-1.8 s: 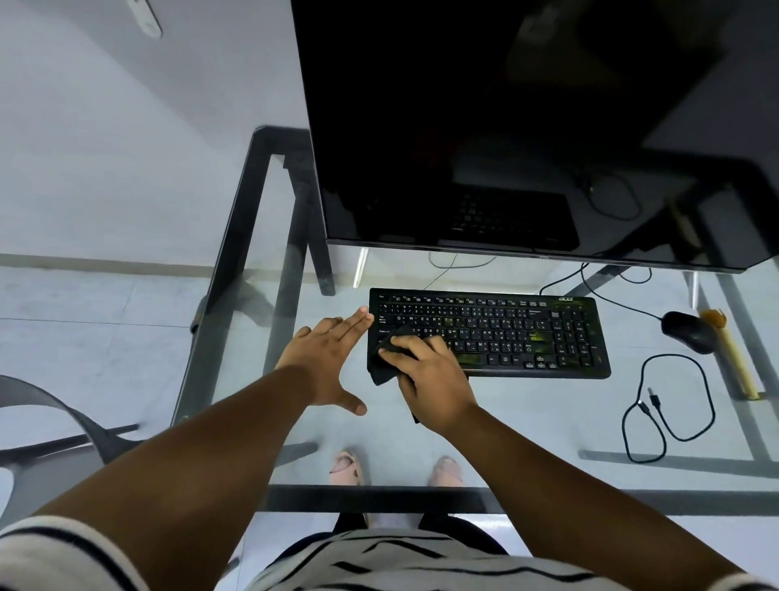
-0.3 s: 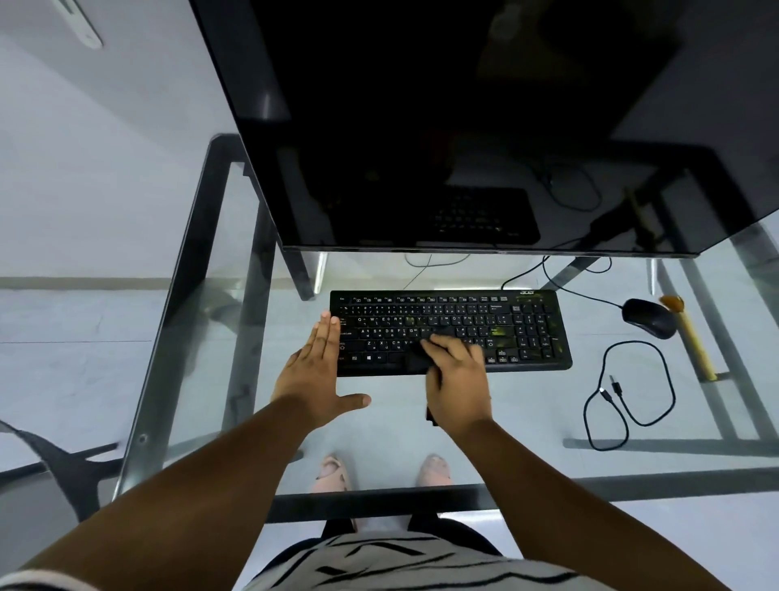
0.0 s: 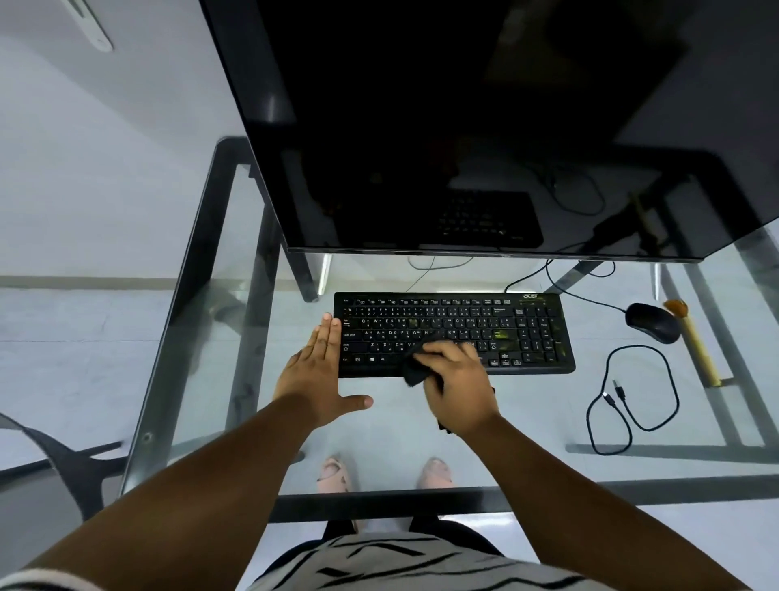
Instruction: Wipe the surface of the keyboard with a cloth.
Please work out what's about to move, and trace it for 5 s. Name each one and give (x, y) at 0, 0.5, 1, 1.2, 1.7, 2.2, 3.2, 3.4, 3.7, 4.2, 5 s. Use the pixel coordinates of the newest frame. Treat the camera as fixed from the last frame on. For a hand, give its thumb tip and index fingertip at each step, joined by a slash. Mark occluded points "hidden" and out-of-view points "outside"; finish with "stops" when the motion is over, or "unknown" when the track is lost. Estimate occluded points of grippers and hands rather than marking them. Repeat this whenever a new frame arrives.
black cleaning cloth: (421, 369) (436, 340) (425, 323) (391, 335) (394, 310) (375, 313) (382, 320) (451, 324) (483, 341) (484, 341) (493, 315)
left hand: (375, 395)/(331, 315) (372, 388)/(336, 310) (365, 374)/(332, 304) (364, 373)/(332, 305) (363, 373)/(331, 307) (363, 373)/(323, 309) (360, 376)/(326, 313) (370, 370)/(326, 308) (430, 375)/(401, 303) (448, 374)/(411, 307) (448, 373)/(400, 301)
right hand: (435, 375)/(418, 354) (444, 344)/(438, 322) (434, 326)/(428, 306) (403, 344)/(389, 324) (406, 316)/(397, 297) (386, 319)/(375, 301) (397, 324)/(379, 306) (463, 329)/(457, 306) (495, 352)/(488, 329) (497, 350)/(488, 328) (509, 324)/(505, 304)

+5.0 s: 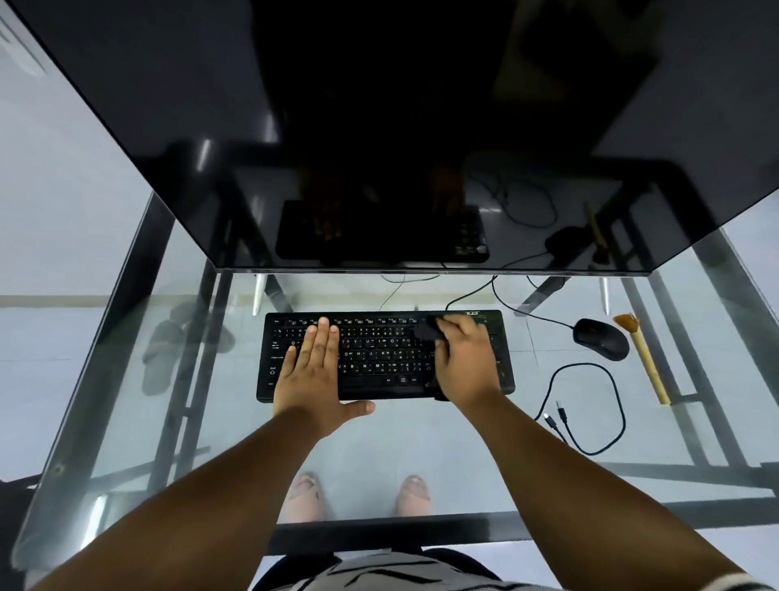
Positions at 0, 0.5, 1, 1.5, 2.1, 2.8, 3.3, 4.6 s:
black cleaning cloth: (430, 334) (422, 318) (402, 314) (481, 319) (482, 317) (454, 330) (433, 316) (500, 349)
left hand: (377, 396)/(328, 321) (377, 397)/(328, 322) (375, 396)/(327, 321) (399, 386)/(354, 316) (421, 390)/(383, 306) (420, 390)/(383, 306) (422, 390)/(370, 304) (430, 395)/(390, 320)
right hand: (444, 343)/(442, 322) (436, 328)/(432, 308) (416, 321)/(407, 302) (491, 330)/(488, 309) (497, 324)/(489, 309) (473, 330)/(457, 314) (448, 319)/(437, 301) (520, 354)/(499, 333)

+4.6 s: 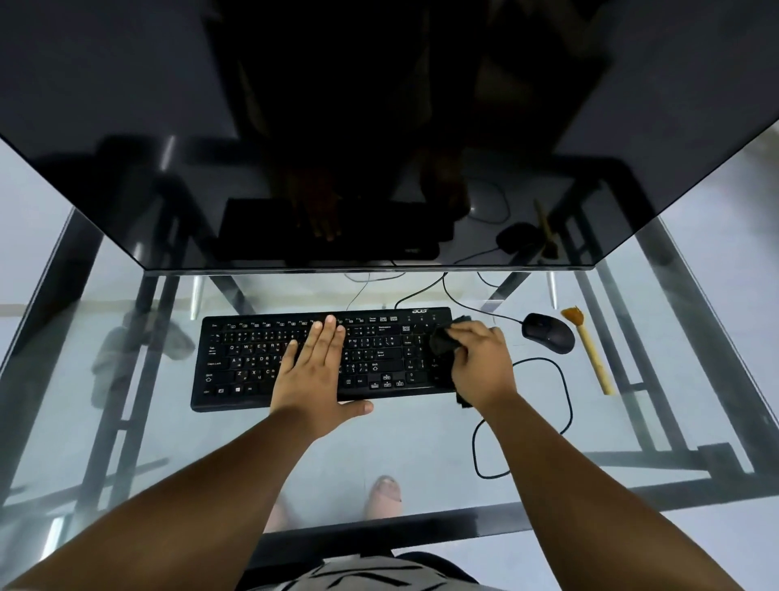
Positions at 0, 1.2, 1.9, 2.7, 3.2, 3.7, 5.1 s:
black cleaning cloth: (448, 346) (408, 370) (383, 390) (294, 407) (245, 412) (397, 407) (612, 331)
left hand: (376, 396)/(334, 320) (366, 408)/(324, 336) (336, 426)/(286, 353) (251, 444)/(194, 363) (225, 473)/(188, 371) (271, 415)/(236, 361) (455, 359)/(424, 314)
right hand: (467, 351)/(448, 330) (426, 385)/(407, 361) (398, 404)/(382, 380) (308, 429)/(285, 404) (265, 430)/(233, 415) (411, 428)/(387, 402) (621, 338)/(617, 319)

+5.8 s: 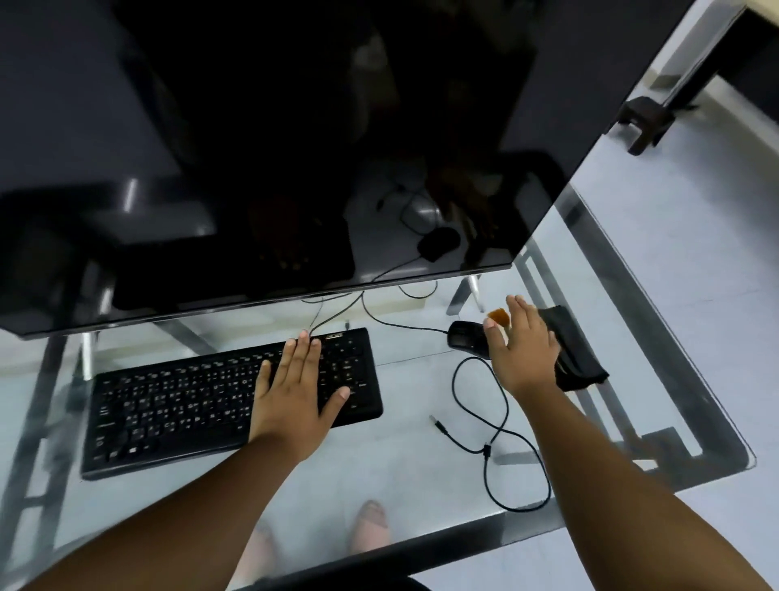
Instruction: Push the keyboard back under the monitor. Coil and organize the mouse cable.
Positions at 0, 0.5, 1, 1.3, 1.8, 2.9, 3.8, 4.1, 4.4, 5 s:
black keyboard: (234, 401) (234, 401) (234, 400) (233, 387) (231, 349) stops
black wired mouse: (471, 339) (471, 339) (471, 339) (471, 339) (471, 339) (471, 339) (471, 335) (445, 314) (447, 302) (450, 299)
left hand: (341, 383)/(310, 336) (221, 426)/(166, 366) (170, 466)/(110, 397) (167, 450)/(112, 385) (168, 409)/(124, 354) (179, 394)/(139, 353) (350, 373)/(312, 321) stops
right hand: (491, 320)/(512, 298) (281, 401)/(333, 338) (304, 443)/(366, 348) (310, 423)/(364, 339) (300, 382)/(348, 311) (305, 369)/(358, 309) (482, 347)/(476, 319) (449, 330)/(451, 320) (444, 313)/(456, 308) (445, 310)/(466, 299)

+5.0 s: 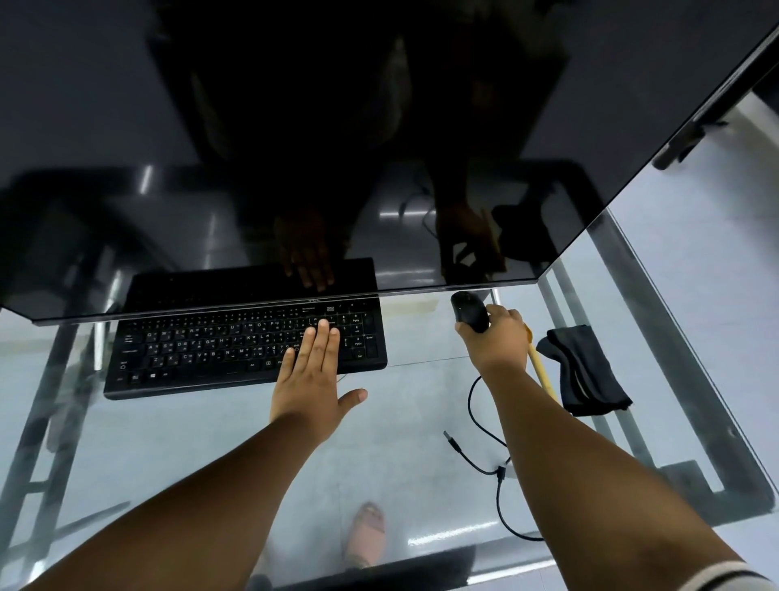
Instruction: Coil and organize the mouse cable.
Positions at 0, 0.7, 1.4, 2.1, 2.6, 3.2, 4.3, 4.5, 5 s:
black USB cable: (497, 463) (504, 464) (364, 444) (193, 334) (89, 357) (57, 356) (97, 434) (83, 439) (57, 415)
left hand: (365, 382)/(327, 324) (361, 397)/(341, 344) (335, 370)/(347, 377) (152, 361)/(162, 387) (152, 347)/(169, 372) (119, 348)/(139, 383) (60, 357)/(60, 339) (76, 350)/(82, 350) (135, 397)/(170, 439)
right hand: (465, 322)/(486, 311) (487, 385)/(484, 377) (366, 330)/(371, 327) (339, 305)/(340, 302) (228, 306)/(219, 236) (201, 317)/(197, 322) (171, 411)/(180, 439) (169, 414)/(181, 435) (204, 312)/(207, 322)

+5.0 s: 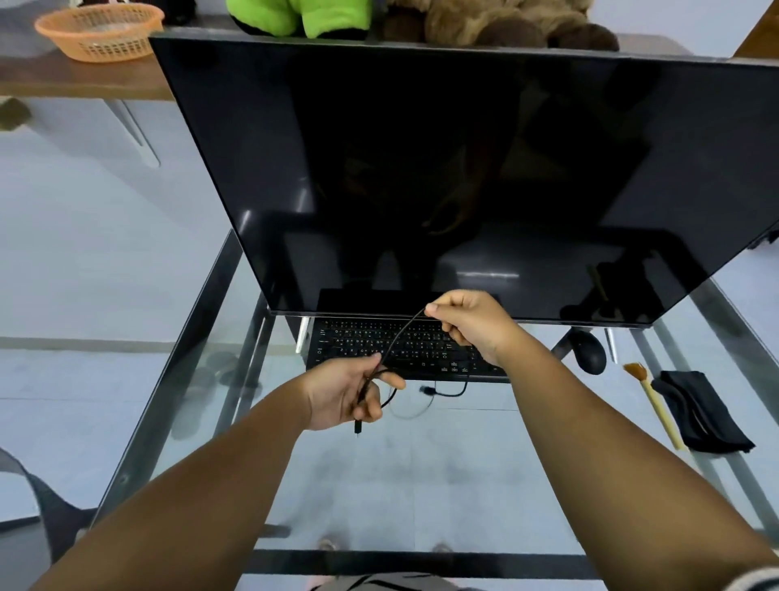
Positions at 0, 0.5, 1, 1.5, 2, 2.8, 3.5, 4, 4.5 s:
black USB cable: (394, 344) (395, 360) (387, 379) (392, 360) (388, 363) (400, 359) (403, 347) (416, 345) (458, 348)
left hand: (381, 358)/(402, 390) (320, 312)/(344, 306) (333, 319)/(330, 313) (387, 347)/(402, 359) (387, 338)/(388, 357) (389, 329)/(392, 347) (384, 336)/(394, 346) (396, 341)/(389, 335) (446, 368)/(437, 345)
right hand: (427, 307)/(426, 315) (430, 359)/(432, 377) (432, 402)/(424, 415) (434, 327)/(424, 340) (437, 330)/(432, 326) (436, 331)/(438, 327) (423, 341)/(423, 345) (431, 348)/(437, 337) (473, 349)/(478, 341)

